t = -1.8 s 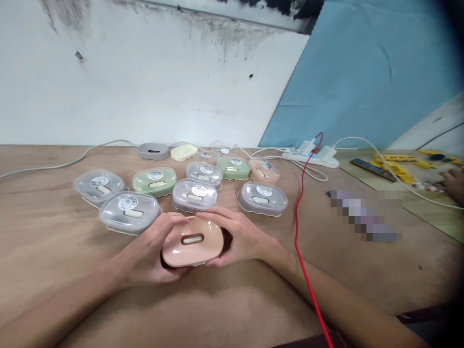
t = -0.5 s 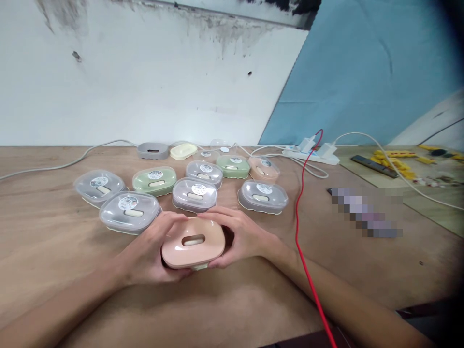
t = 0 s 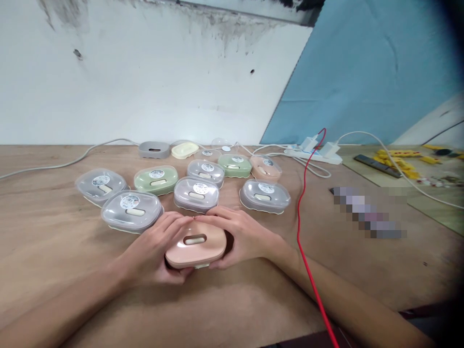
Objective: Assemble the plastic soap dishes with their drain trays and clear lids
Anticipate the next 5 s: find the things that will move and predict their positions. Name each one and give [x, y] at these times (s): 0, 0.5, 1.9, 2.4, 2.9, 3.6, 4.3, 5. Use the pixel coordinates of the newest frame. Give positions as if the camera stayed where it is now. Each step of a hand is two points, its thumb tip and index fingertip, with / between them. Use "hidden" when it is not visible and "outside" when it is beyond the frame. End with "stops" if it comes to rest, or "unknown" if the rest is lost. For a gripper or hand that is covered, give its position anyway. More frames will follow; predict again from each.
peach soap dish: [196, 245] [196, 244] [200, 235] [199, 233] [199, 232] [200, 231] [199, 236] [200, 237]
clear lid with sticker: [210, 153] [210, 153] [209, 151] [205, 152] [216, 142] [205, 227] [200, 231] [201, 231]
left hand: [187, 261]/[200, 220] [191, 269]/[201, 216] [191, 250]/[195, 220] [190, 251]/[195, 221] [191, 249]/[195, 218] [189, 245]/[178, 194] [188, 250]/[190, 210] [191, 252]/[192, 213]
right hand: [209, 268]/[194, 220] [201, 272]/[191, 214] [207, 153]/[206, 145] [208, 158]/[209, 152] [214, 147]/[219, 134] [218, 256]/[206, 202] [216, 258]/[198, 214] [214, 258]/[198, 214]

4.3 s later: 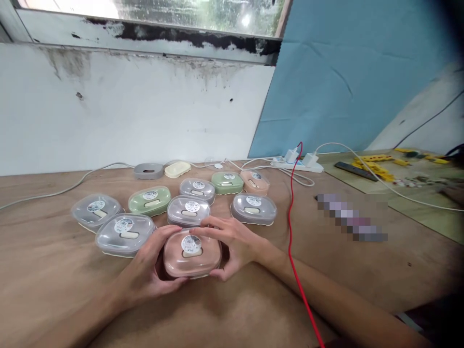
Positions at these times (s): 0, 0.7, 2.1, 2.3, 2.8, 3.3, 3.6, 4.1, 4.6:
left hand: [183, 271]/[182, 229] [185, 272]/[184, 232] [181, 276]/[191, 237] [181, 272]/[190, 234] [182, 264]/[189, 236] [181, 263]/[186, 231] [173, 257]/[179, 228] [173, 174]/[171, 170] [178, 173]/[175, 167]
right hand: [210, 277]/[190, 233] [208, 277]/[190, 233] [206, 279]/[195, 230] [205, 278]/[195, 229] [207, 220]/[204, 199] [218, 169]/[222, 166] [224, 170]/[226, 167] [222, 169]/[223, 165] [229, 162]/[223, 156]

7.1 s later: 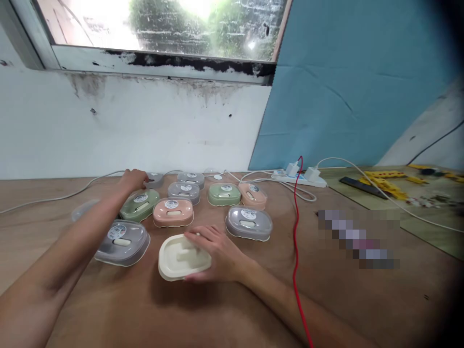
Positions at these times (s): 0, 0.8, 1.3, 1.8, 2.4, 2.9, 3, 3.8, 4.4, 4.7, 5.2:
cream drain tray: [184, 257] [217, 228] [198, 254] [191, 262] [198, 259] [190, 264] [191, 247] stops
grey slotted soap dish: [152, 180] [178, 208] [180, 224] [161, 222] [185, 237] [189, 245] stops
left hand: [149, 184]/[148, 178] [168, 226]/[172, 221] [179, 251]/[186, 244] [154, 246]/[161, 222] [181, 255]/[191, 247] [190, 266]/[193, 252] [187, 269]/[191, 243] [188, 268]/[188, 230] [183, 270]/[184, 231] stops
right hand: [184, 282]/[182, 237] [223, 262]/[221, 205] [201, 289]/[200, 232] [192, 288]/[194, 252] [192, 283]/[200, 209] [196, 272]/[193, 223] [199, 270]/[194, 226] [197, 274]/[194, 228] [197, 276]/[192, 229] stops

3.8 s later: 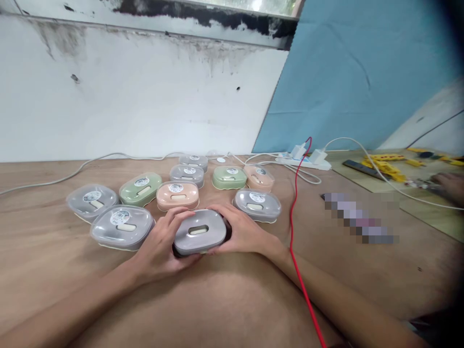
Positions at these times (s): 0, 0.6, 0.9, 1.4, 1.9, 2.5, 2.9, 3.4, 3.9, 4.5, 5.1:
clear lid with sticker: [220, 159] [220, 159] [220, 159] [220, 159] [220, 159] [220, 159] [220, 159] [220, 159] [217, 157] [228, 179] [214, 201]
left hand: [198, 251]/[198, 215] [193, 253]/[193, 215] [195, 253]/[191, 213] [193, 252]/[192, 212] [191, 249]/[192, 210] [193, 244]/[192, 211] [195, 243]/[192, 211] [193, 239]/[190, 210] [193, 240]/[191, 212] [194, 240]/[188, 206] [196, 244]/[191, 206]
right hand: [208, 257]/[202, 211] [208, 258]/[200, 213] [207, 259]/[199, 212] [209, 259]/[198, 212] [206, 257]/[198, 209] [203, 252]/[198, 213] [204, 251]/[199, 210] [213, 169]/[211, 174] [206, 155]/[210, 150] [229, 188]/[227, 171] [230, 196]/[235, 168]

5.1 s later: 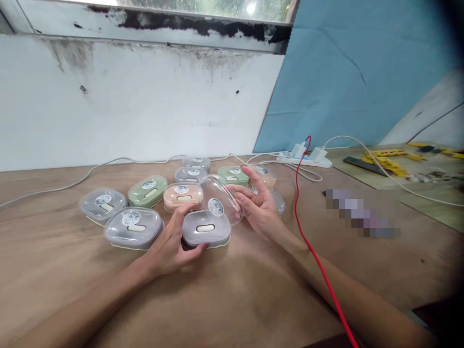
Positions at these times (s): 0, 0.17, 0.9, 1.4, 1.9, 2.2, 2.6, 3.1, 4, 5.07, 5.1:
clear lid with sticker: [220, 201] [213, 207] [213, 228] [212, 227] [212, 226] [212, 226] [212, 226] [211, 226] [212, 226] [205, 219] [205, 219]
left hand: [204, 242]/[198, 206] [205, 243]/[193, 202] [207, 249]/[202, 206] [206, 249]/[209, 218] [209, 250]/[200, 206] [207, 249]/[201, 210] [207, 251]/[199, 208] [207, 248]/[198, 208] [206, 249]/[198, 213] [202, 237]/[193, 206] [202, 237]/[193, 206]
right hand: [236, 194]/[239, 169] [233, 196]/[231, 178] [223, 203]/[224, 201] [209, 229]/[213, 213] [214, 250]/[205, 212] [218, 250]/[204, 212] [215, 250]/[203, 212] [215, 260]/[203, 211] [213, 256]/[203, 212] [213, 241]/[208, 205] [213, 240]/[208, 204]

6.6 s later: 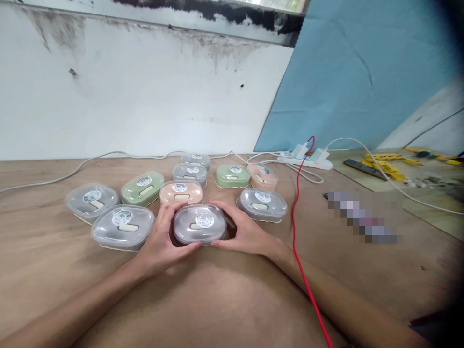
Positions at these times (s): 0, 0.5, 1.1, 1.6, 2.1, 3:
cream drain tray: [197, 227] [196, 224] [196, 229] [192, 236] [192, 236] [191, 245]
grey slotted soap dish: [199, 227] [198, 225] [197, 230] [194, 238] [194, 238] [192, 245]
clear lid with sticker: [201, 221] [200, 220] [198, 224] [195, 232] [195, 232] [213, 206]
left hand: [198, 240]/[189, 203] [197, 236]/[190, 204] [191, 245]/[184, 205] [166, 252]/[165, 208] [176, 260]/[178, 212] [173, 267]/[179, 227]
right hand: [212, 246]/[207, 202] [211, 242]/[207, 203] [209, 247]/[206, 203] [208, 264]/[202, 203] [206, 263]/[203, 205] [214, 223]/[219, 194]

